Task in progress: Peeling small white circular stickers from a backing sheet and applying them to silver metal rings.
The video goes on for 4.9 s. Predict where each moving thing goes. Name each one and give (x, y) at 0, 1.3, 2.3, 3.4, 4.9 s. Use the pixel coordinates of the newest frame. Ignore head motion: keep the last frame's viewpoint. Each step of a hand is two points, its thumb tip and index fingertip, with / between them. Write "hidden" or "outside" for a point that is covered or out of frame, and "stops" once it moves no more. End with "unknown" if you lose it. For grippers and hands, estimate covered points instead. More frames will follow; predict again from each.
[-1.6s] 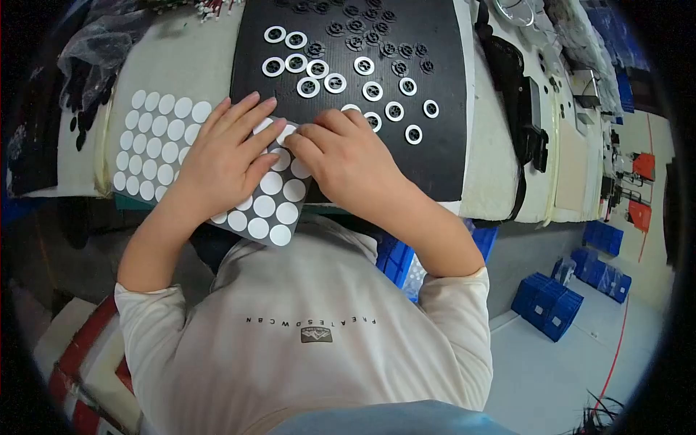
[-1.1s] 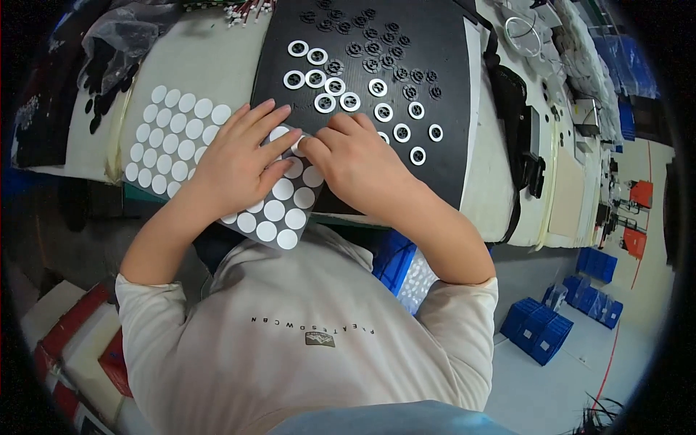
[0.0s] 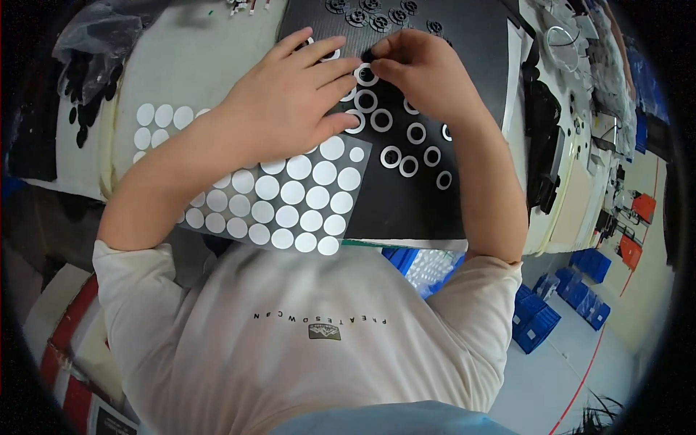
white ring sticker: hidden (335, 145) (318, 125) (386, 76) (386, 73)
left hand: (344, 119)/(351, 78) (343, 105)/(358, 93) (323, 85)/(341, 44) (298, 202)/(286, 163) (369, 111)/(373, 78)
right hand: (379, 64)/(377, 56) (357, 158)/(351, 150) (330, 141)/(323, 128) (410, 94)/(398, 82) (404, 63)/(400, 62)

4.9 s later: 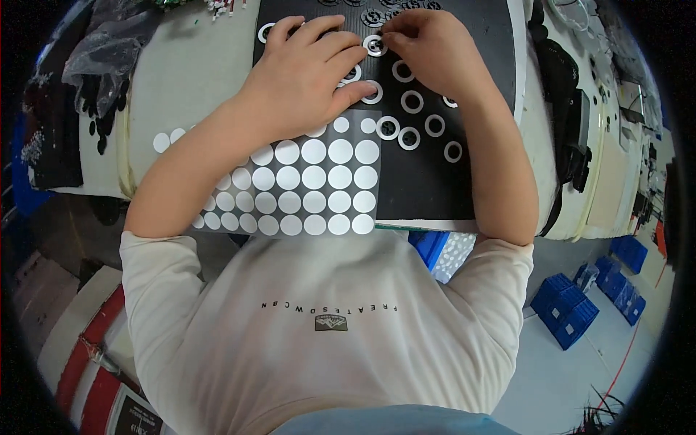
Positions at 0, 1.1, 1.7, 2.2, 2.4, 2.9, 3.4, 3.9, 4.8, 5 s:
white ring sticker: (367, 152) (336, 143) (505, 99) (434, 67) (433, 69) (428, 71) (429, 73) (431, 74) stops
left hand: (362, 85)/(361, 51) (333, 88)/(360, 76) (348, 98)/(360, 90) (336, 160)/(327, 136) (324, 178)/(324, 144) (416, 111)/(428, 86) (412, 111)/(424, 83) (419, 105)/(419, 82) (367, 9)/(347, 31) (321, 152)/(329, 130)
right hand: (390, 32)/(390, 33) (362, 156)/(357, 148) (523, 100)/(521, 64) (449, 59)/(452, 48) (444, 60)/(448, 49) (435, 64)/(440, 49) (437, 61)/(441, 48) (450, 66)/(451, 50) (350, 225)/(340, 196) (361, 210)/(351, 195)

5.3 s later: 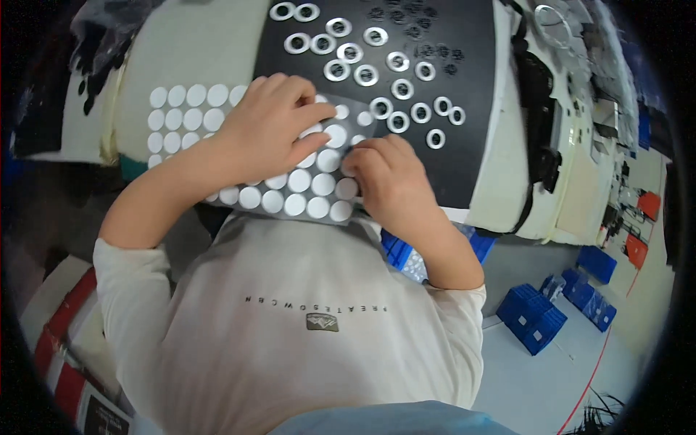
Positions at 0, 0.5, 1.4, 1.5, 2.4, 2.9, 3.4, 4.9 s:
backing sheet of white stickers: (256, 150) (261, 142) (263, 141) (258, 142) (263, 144) (263, 144) (263, 144) (251, 133)
white ring sticker: hidden (363, 161) (370, 163) (433, 216) (457, 72) (451, 77) stops
white ring sticker: (347, 189) (347, 189) (347, 189) (347, 189) (347, 189) (347, 189) (347, 189) (342, 168)
left hand: (317, 138)/(328, 114) (318, 133)/(328, 111) (314, 133)/(326, 110) (310, 135)/(321, 112) (418, 108)/(422, 71) (425, 122)/(427, 83) (419, 130)/(433, 90) (308, 171)/(327, 139)
right hand: (361, 170)/(353, 163) (362, 165)/(357, 146) (369, 176)/(360, 166) (425, 221)/(417, 204) (459, 100)/(454, 96) (454, 73)/(453, 64) (447, 75)/(451, 68) (350, 179)/(341, 164)

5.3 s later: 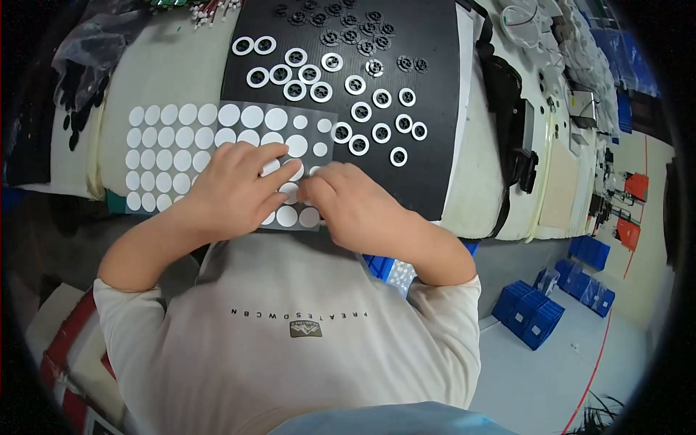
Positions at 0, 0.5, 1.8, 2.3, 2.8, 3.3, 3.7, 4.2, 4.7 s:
white ring sticker: (309, 195) (375, 63) (367, 73) (373, 78) stops
white ring sticker: (309, 217) (309, 217) (309, 217) (309, 217) (297, 222) (421, 79) (382, 46) (364, 61) (365, 56)
left hand: (277, 198)/(293, 167) (353, 104)/(356, 84) (359, 99)/(361, 71) (313, 160)/(316, 143) (294, 171)/(303, 148) (322, 161)/(321, 143) (361, 115)/(361, 74) stops
right hand: (325, 210)/(312, 198) (387, 56)/(391, 43) (384, 63)/(387, 50) (337, 219)/(327, 210) (303, 237)/(300, 229) (433, 76)/(437, 63) (390, 35)/(398, 27) (371, 47)/(380, 40) (381, 44)/(391, 40)

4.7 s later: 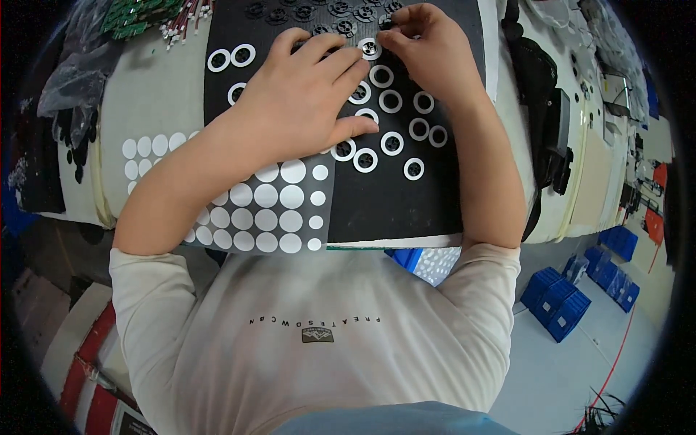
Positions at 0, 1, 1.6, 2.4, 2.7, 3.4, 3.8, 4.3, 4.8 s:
backing sheet of white stickers: (221, 194) (221, 194) (213, 199) (212, 191) (205, 194) (216, 190) stops
white ring sticker: (293, 171) hidden hidden (282, 171) (279, 161) (371, 27) (324, 34) (318, 40) (324, 47)
left hand: (366, 123)/(360, 68) (348, 108)/(291, 85) (205, 163)/(190, 150) (251, 187)/(253, 155) (256, 181)/(258, 145) (265, 154)/(263, 125) (315, 93)/(311, 54) (319, 96)/(317, 58) (313, 88)/(309, 61)
right hand: (388, 31)/(401, 25) (376, 58)/(384, 37) (306, 188)/(285, 177) (305, 186)/(286, 179) (301, 166)/(287, 166) (385, 17)/(395, 6) (334, 23)/(343, 13) (334, 27)/(344, 14) (328, 31)/(328, 13)

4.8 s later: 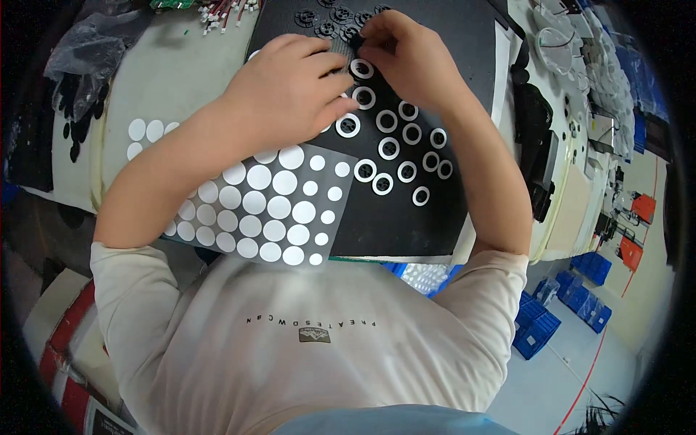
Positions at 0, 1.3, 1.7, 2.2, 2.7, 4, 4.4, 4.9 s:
backing sheet of white stickers: (231, 191) (231, 191) (231, 191) (222, 192) (214, 190) (235, 191) stops
white ring sticker: (285, 183) (285, 183) (285, 183) (285, 183) (284, 185) (467, 83) (426, 60) (428, 64)
left hand: (346, 105)/(345, 79) (357, 118)/(356, 86) (344, 79)/(345, 63) (237, 120)/(240, 107) (231, 169)/(234, 143) (228, 153)/(240, 124) (398, 77)/(408, 61) (419, 85)/(432, 68)
right hand: (363, 52)/(365, 34) (376, 69)/(372, 50) (367, 113)/(364, 97) (303, 246)/(283, 221) (317, 183)/(294, 179) (475, 82)/(481, 72) (431, 52)/(440, 49) (429, 55)/(440, 51)

